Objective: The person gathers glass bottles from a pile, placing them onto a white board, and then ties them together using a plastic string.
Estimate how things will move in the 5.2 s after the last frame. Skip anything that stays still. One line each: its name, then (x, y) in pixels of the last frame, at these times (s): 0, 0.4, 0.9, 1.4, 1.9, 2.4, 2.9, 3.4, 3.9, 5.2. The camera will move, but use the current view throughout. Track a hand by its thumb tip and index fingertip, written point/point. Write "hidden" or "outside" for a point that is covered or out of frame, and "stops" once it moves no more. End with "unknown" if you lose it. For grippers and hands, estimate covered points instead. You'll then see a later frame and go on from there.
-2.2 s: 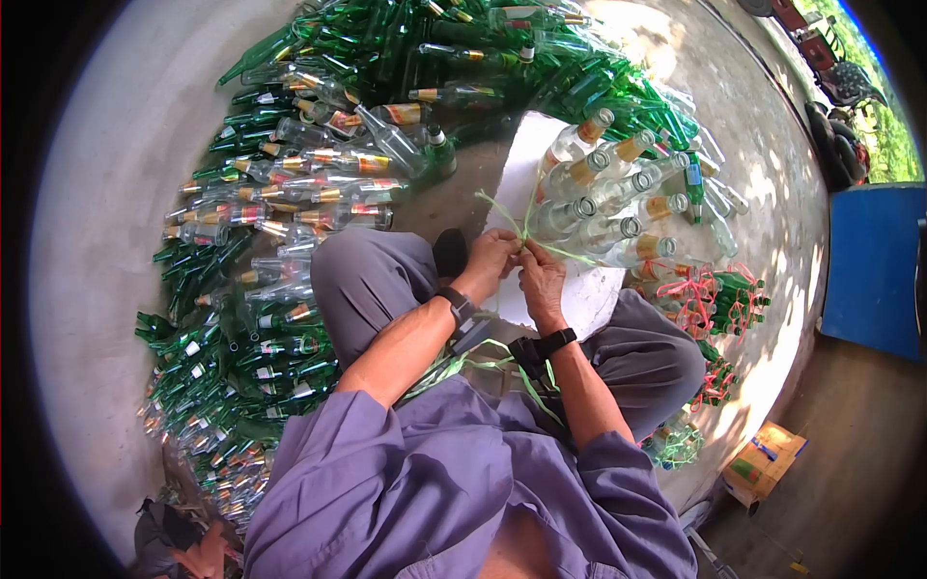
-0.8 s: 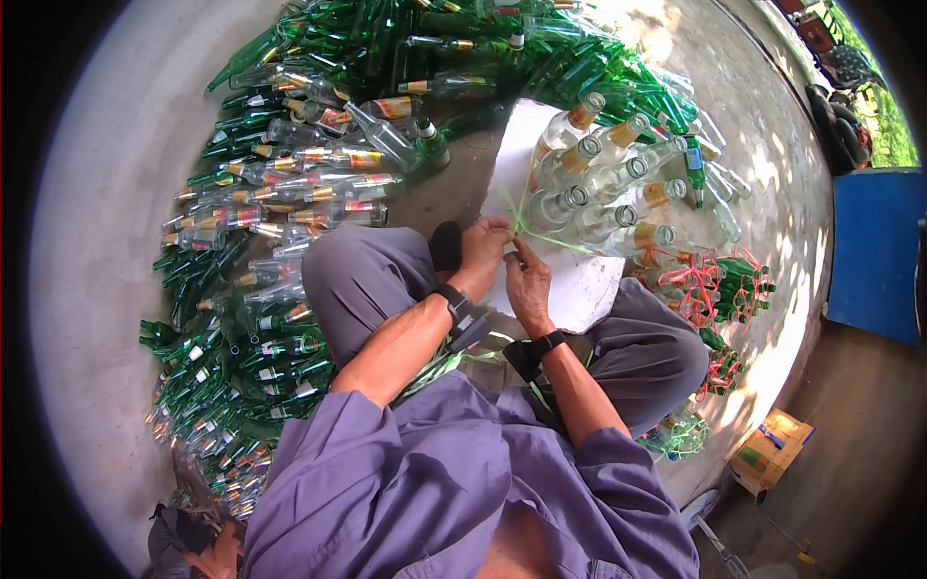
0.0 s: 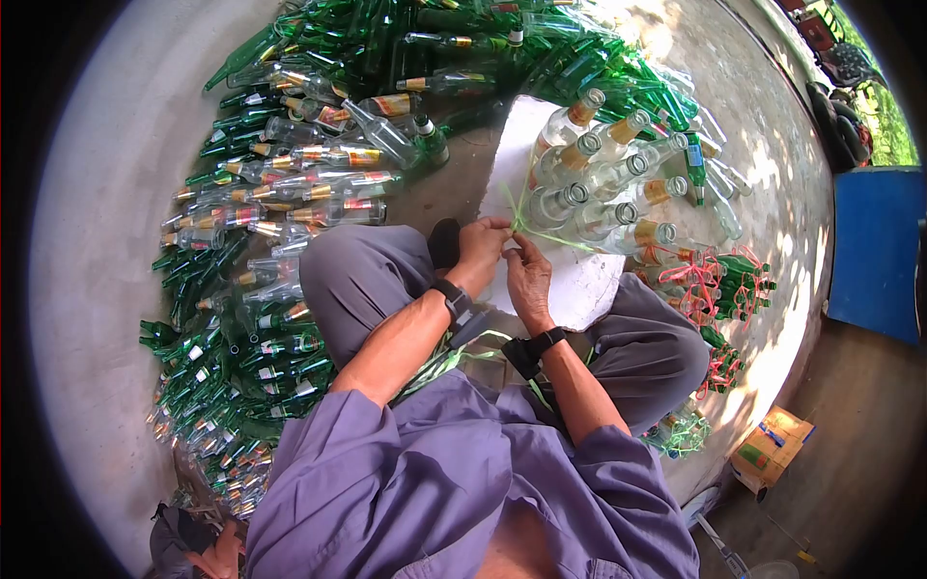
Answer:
left hand: (511, 231)/(510, 225) (509, 230)/(511, 226) (513, 231)/(513, 221) (513, 235)/(513, 216) (515, 233)/(514, 218) (515, 232)/(514, 220) (519, 232)/(517, 217) (506, 237)/(505, 224) (493, 214)/(494, 205) (495, 240)/(497, 230)
right hand: (512, 254)/(511, 237) (512, 254)/(512, 238) (514, 252)/(513, 238) (519, 238)/(511, 231) (520, 232)/(519, 230) (521, 242)/(520, 245) (523, 235)/(521, 242) (524, 233)/(518, 240) (536, 233)/(532, 240) (520, 247)/(511, 258)

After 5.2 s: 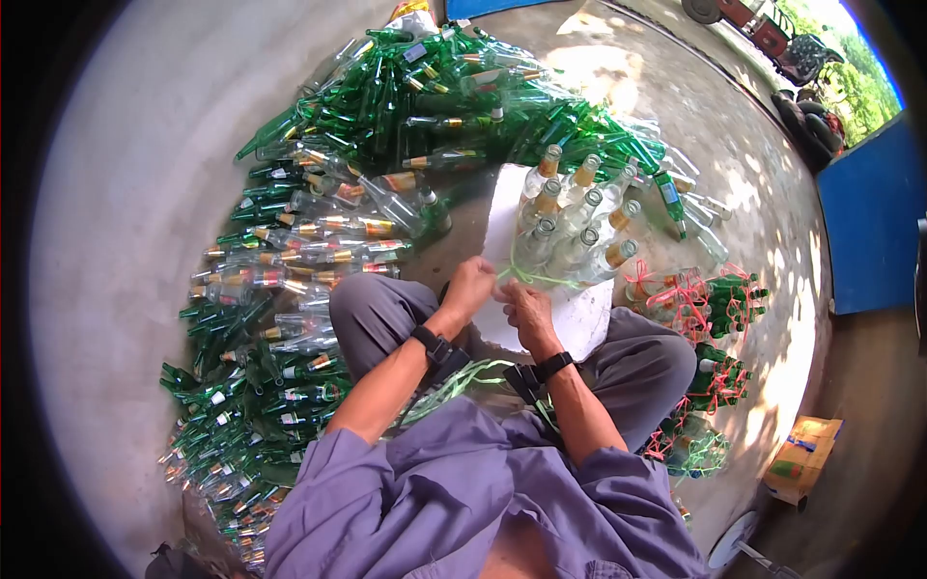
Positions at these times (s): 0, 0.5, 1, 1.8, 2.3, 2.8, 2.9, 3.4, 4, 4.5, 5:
light green plastic string: (513, 272) (514, 301) (512, 269) (524, 239) (525, 241) (520, 244) (517, 250) (506, 261) (514, 247) (536, 255) (524, 258)
left hand: (491, 279)/(492, 272) (493, 337)/(508, 334) (514, 315)/(522, 309) (536, 272)/(530, 256) (539, 272)/(533, 259) (535, 274)/(530, 270) (530, 278)/(525, 280) (475, 276)/(479, 276) (488, 186)/(490, 190) (530, 243)/(530, 257) (514, 263)/(513, 273)
right hand: (511, 281)/(504, 292) (532, 263)/(524, 267) (534, 249)/(536, 260) (553, 233)/(549, 223) (549, 236)/(548, 222) (545, 240)/(554, 217) (543, 236)/(555, 212) (539, 234)/(549, 217) (540, 234)/(548, 219) (542, 234)/(551, 219) (546, 240)/(551, 215)

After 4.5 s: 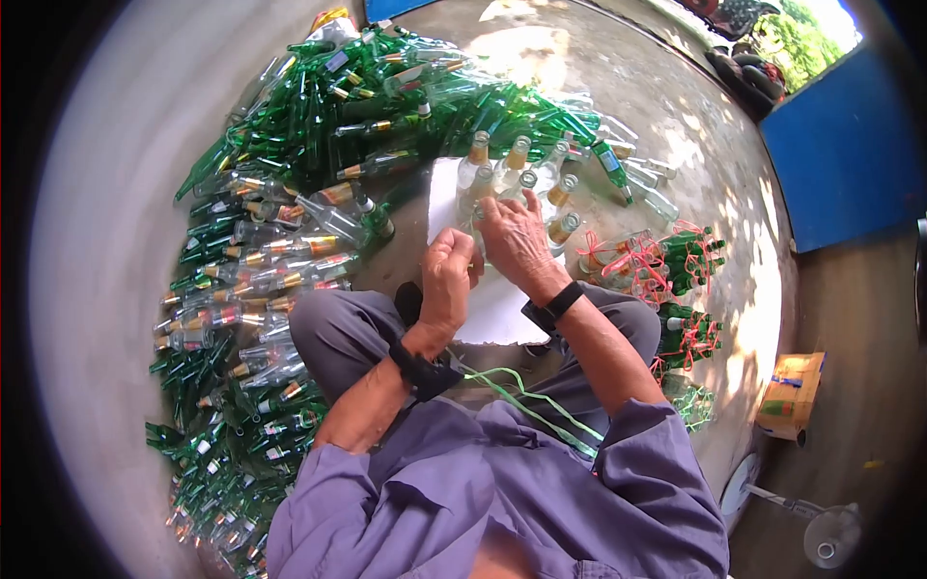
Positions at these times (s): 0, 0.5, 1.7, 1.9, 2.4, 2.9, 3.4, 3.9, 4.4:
light green plastic string: (477, 246) (465, 252) (409, 195) (441, 199) (571, 147) (561, 151) (553, 153) (489, 240) (471, 246)
left hand: (468, 235)/(471, 250) (453, 259)/(454, 269) (253, 157)/(252, 161) (338, 124)/(339, 126) (517, 97)/(514, 99) (498, 99)/(495, 102) (493, 120)/(493, 121) (449, 179)/(450, 191) (467, 269)/(472, 284)
right hand: (480, 223)/(487, 207) (485, 230)/(486, 203) (543, 231)/(527, 238) (561, 227)/(541, 234) (612, 224)/(588, 228) (596, 224)/(580, 229) (595, 223)/(578, 229) (573, 235)/(565, 237) (520, 261)/(509, 269)

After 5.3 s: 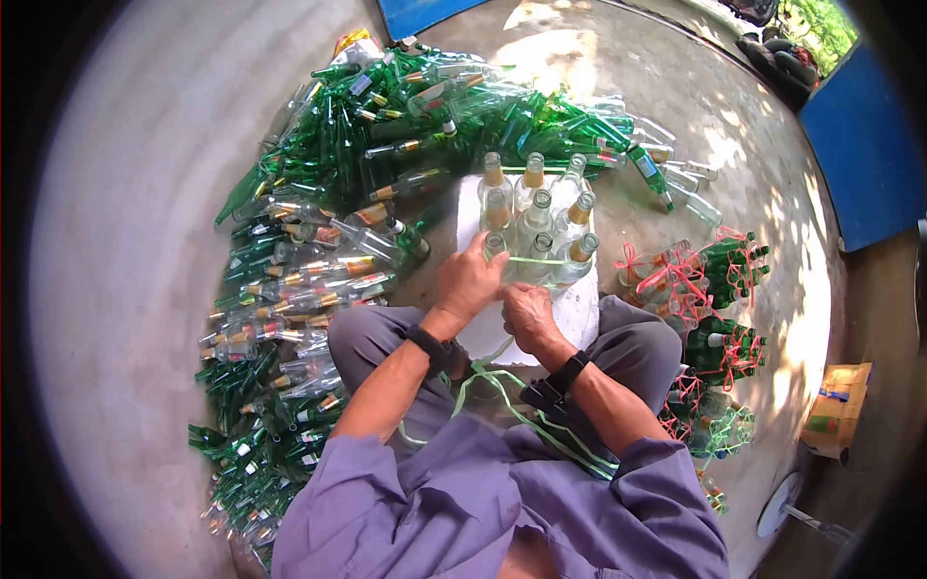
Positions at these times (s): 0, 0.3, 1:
left hand: (502, 256)/(485, 241) (507, 257)/(492, 242) (493, 264)/(488, 260)

